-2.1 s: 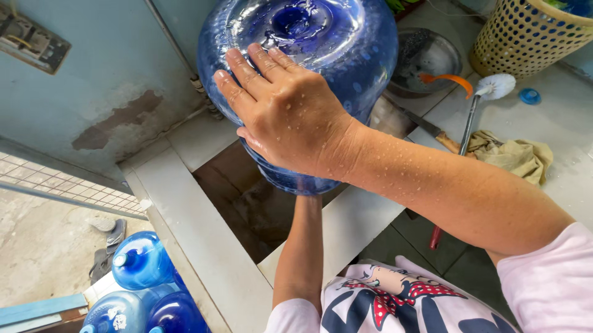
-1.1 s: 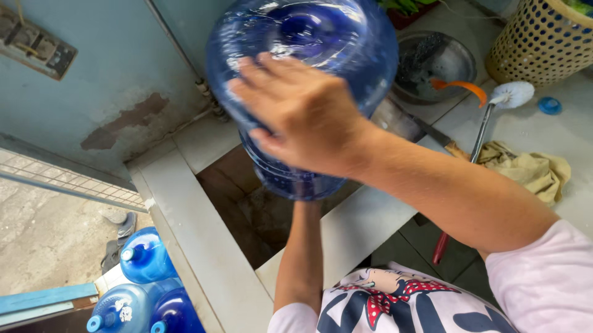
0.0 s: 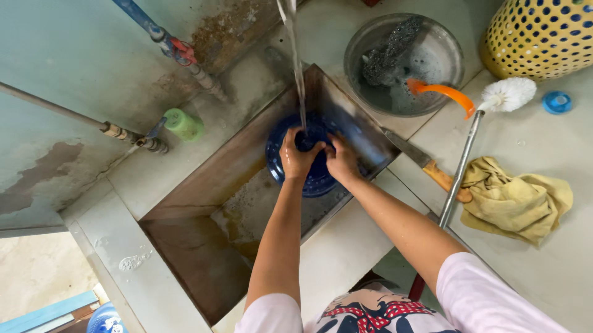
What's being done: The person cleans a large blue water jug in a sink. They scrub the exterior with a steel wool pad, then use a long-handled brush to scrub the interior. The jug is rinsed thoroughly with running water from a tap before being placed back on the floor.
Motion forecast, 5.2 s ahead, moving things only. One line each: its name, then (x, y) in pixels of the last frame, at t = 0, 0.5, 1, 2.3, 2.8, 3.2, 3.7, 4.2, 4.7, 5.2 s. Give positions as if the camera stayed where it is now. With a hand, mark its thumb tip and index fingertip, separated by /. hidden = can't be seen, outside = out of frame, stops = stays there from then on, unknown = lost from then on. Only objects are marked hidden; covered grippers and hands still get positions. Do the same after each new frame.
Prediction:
left hand: (324, 141)/(301, 128) (301, 148)/(292, 123) (305, 86)/(312, 88) (331, 144)/(318, 132) (331, 144)/(318, 133) (330, 144)/(318, 132) (330, 144)/(318, 132) stops
right hand: (329, 146)/(330, 131) (315, 116)/(310, 123) (319, 84)/(306, 83) (337, 146)/(355, 128) stops

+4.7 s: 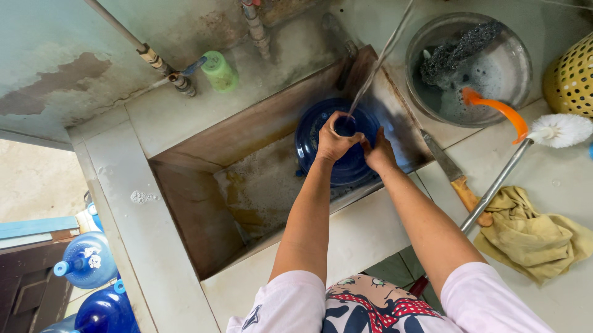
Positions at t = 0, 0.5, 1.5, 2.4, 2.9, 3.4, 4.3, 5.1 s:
large blue water jug: (338, 143) (338, 143) (204, 187) (232, 135) (217, 141) (230, 133) (291, 121) (338, 141)
left hand: (362, 136)/(351, 120) (360, 135)/(349, 121) (21, 264)/(34, 243) (232, 153)/(262, 129) (241, 148)/(273, 120) (247, 139)/(280, 109) (220, 149)/(222, 154) (363, 120)/(353, 99)
right hand: (362, 140)/(384, 127) (359, 141)/(381, 127) (324, 116)/(328, 119) (193, 201)/(208, 134) (175, 214)/(174, 149) (166, 226)/(156, 163) (356, 137)/(398, 97) (370, 125)/(383, 119)

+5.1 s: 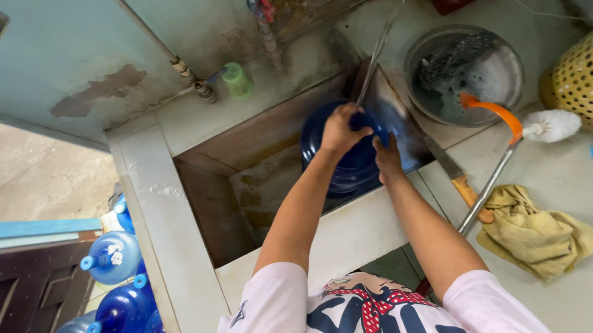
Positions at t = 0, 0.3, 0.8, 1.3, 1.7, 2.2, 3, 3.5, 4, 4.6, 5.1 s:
large blue water jug: (345, 150) (339, 150) (337, 151) (337, 153) (338, 153) (328, 156) (316, 142) stops
left hand: (368, 131)/(358, 112) (360, 130)/(357, 121) (366, 112)/(356, 113) (366, 108)/(357, 112) (365, 111)/(354, 111) (359, 117)/(346, 115) (347, 100)/(324, 94) (343, 95)/(327, 92) (340, 96)/(323, 91) (350, 93)/(335, 90) (347, 95)/(330, 91)
right hand: (376, 138)/(388, 133) (369, 137)/(377, 125) (368, 135)/(377, 121) (368, 135)/(377, 124) (369, 134)/(377, 122) (360, 131)/(368, 119) (348, 125)/(359, 111) stops

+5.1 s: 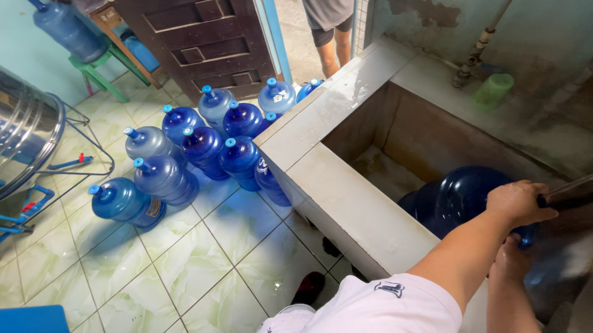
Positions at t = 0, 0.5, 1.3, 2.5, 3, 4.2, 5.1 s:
right hand: (512, 232)/(534, 240) (513, 235)/(535, 243) (515, 238)/(539, 246) (512, 234)/(537, 240) (512, 235)/(536, 240) (519, 236)/(545, 245) (520, 237)/(542, 245)

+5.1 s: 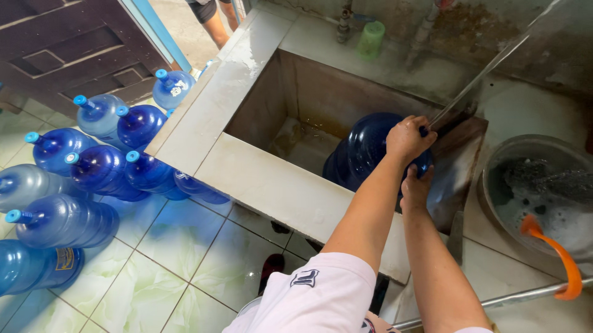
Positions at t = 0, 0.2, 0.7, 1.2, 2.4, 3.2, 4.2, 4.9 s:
large blue water jug: (372, 154) (371, 154) (371, 152) (370, 152) (372, 148) (367, 149) (376, 99) (403, 103)
left hand: (435, 137)/(426, 133) (434, 136)/(426, 131) (433, 135)/(425, 127) (434, 136)/(427, 129) (436, 139)/(428, 125) (432, 145)/(418, 122) (245, 99)/(230, 80) (254, 89)/(246, 71)
right hand: (412, 166)/(430, 167) (413, 165)/(430, 165) (411, 164)/(430, 162) (409, 165)/(431, 165) (434, 151)/(415, 140) (406, 159)/(416, 157) (480, 136)/(458, 113) (521, 145)/(495, 136)

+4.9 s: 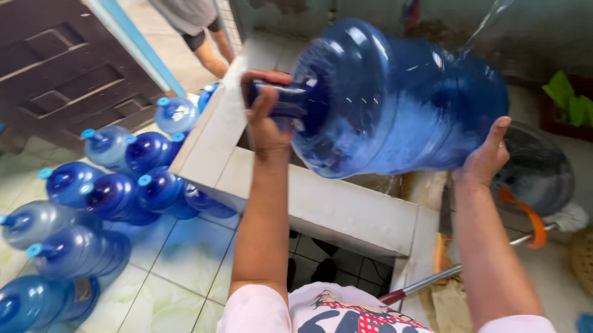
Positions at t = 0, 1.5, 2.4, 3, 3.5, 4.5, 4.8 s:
large blue water jug: (394, 104) (375, 81) (346, 51) (363, 67) (341, 65) (368, 107) (371, 129)
left hand: (271, 99)/(261, 86) (348, 115)/(357, 110) unknown
right hand: (496, 132)/(474, 127) (334, 86)/(353, 20) (310, 80)/(313, 17) (313, 74)/(311, 16) (307, 75)/(321, 12) (373, 108)/(420, 65) (381, 129)/(422, 108)

